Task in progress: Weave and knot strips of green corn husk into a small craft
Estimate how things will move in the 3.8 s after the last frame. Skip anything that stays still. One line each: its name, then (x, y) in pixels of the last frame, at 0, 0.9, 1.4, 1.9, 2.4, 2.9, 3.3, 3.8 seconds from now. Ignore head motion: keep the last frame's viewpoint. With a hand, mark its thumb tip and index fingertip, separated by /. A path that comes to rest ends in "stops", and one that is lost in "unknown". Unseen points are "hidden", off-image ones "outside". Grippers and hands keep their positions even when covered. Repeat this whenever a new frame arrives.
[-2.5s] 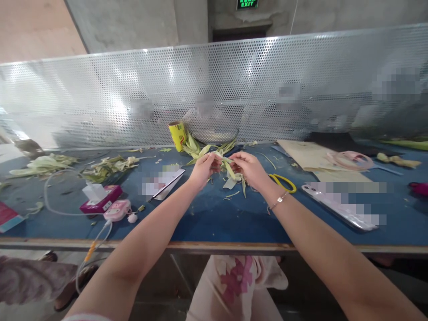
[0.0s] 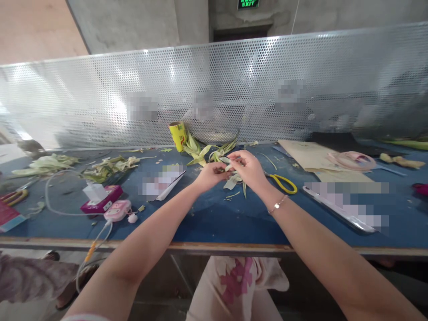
left hand: (232, 174)/(231, 173) (220, 160)/(221, 163) (228, 166)/(225, 167) (230, 168)/(227, 169) (226, 164)/(224, 167) (223, 158)/(220, 164) (225, 161)/(221, 165) (226, 167)/(225, 169)
right hand: (229, 161)/(228, 159) (228, 173)/(221, 172) (226, 164)/(227, 168) (225, 162)/(233, 159) (227, 159)/(230, 165) (225, 166)/(224, 163) (231, 156)/(234, 157) (229, 161)/(229, 159)

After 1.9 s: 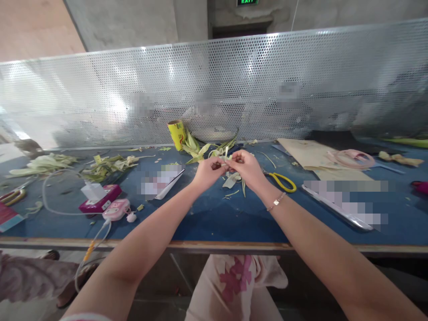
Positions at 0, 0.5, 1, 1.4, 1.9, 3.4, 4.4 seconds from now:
left hand: (229, 167)/(226, 168) (225, 162)/(223, 165) (222, 157)/(219, 163) (224, 159)/(221, 164) (226, 166)/(224, 168) stops
right hand: (224, 160)/(232, 158) (227, 157)/(229, 164) (225, 165)/(223, 162) (230, 155)/(233, 156) (228, 159)/(229, 158) (224, 161)/(226, 162) (225, 161)/(225, 162)

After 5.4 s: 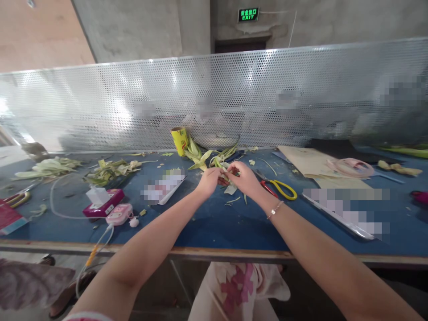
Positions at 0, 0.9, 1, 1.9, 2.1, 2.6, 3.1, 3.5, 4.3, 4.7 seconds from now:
left hand: (221, 176)/(224, 175) (224, 172)/(221, 169) (225, 172)/(222, 167) (225, 170)/(222, 168) (226, 169)/(224, 169) (225, 170)/(224, 171) (226, 170)/(224, 173) (224, 171)/(223, 173) (221, 169)/(217, 172) (216, 168)/(214, 170)
right hand: (225, 173)/(229, 172) (229, 167)/(232, 167) (228, 167)/(231, 167) (228, 170)/(228, 169) (228, 169)/(229, 169) (226, 169)/(228, 168) (227, 168)/(230, 166) (230, 163)/(230, 166) (228, 168)/(228, 168) (223, 172)/(221, 168)

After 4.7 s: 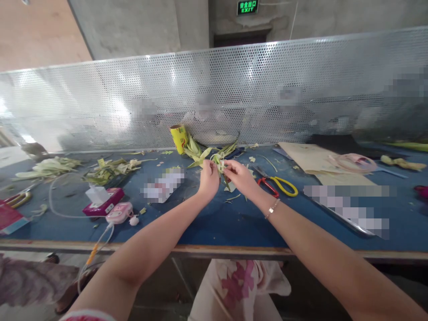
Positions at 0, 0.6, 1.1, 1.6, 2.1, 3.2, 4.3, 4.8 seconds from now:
left hand: (215, 165)/(214, 167) (214, 164)/(212, 165) (217, 165)/(215, 165) (210, 161)/(208, 162) (216, 160)/(213, 163) (223, 163)/(224, 168) (224, 163)/(223, 169) (215, 155)/(214, 163)
right hand: (222, 169)/(221, 165) (220, 172)/(220, 166) (225, 168)/(227, 166) (223, 169)/(226, 169) (233, 163)/(237, 164) (227, 163)/(230, 168) (226, 159)/(234, 167) (221, 165)/(229, 171)

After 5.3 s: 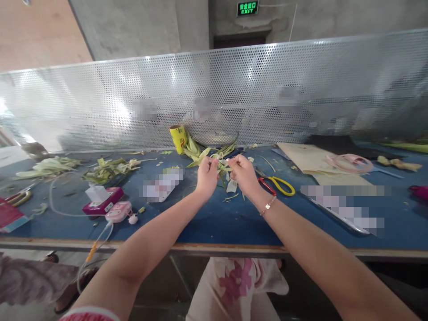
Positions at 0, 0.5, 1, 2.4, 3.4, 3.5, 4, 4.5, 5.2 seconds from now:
right hand: (226, 158)/(230, 165) (230, 155)/(229, 166) (223, 163)/(226, 171) (220, 167)/(224, 171) (223, 162)/(228, 166) (222, 162)/(227, 166) (220, 166)/(223, 169) (221, 164)/(225, 169) (224, 162)/(227, 168)

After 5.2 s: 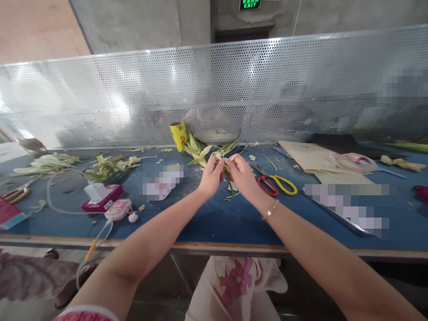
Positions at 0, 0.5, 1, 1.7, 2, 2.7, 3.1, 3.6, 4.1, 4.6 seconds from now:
left hand: (226, 160)/(220, 167) (237, 170)/(228, 169) (240, 170)/(234, 171) (239, 171)/(237, 175) (238, 171)/(236, 175) (227, 167)/(226, 165) (225, 166)/(226, 165) (228, 168)/(224, 167) (224, 164)/(221, 163) (222, 163)/(220, 162)

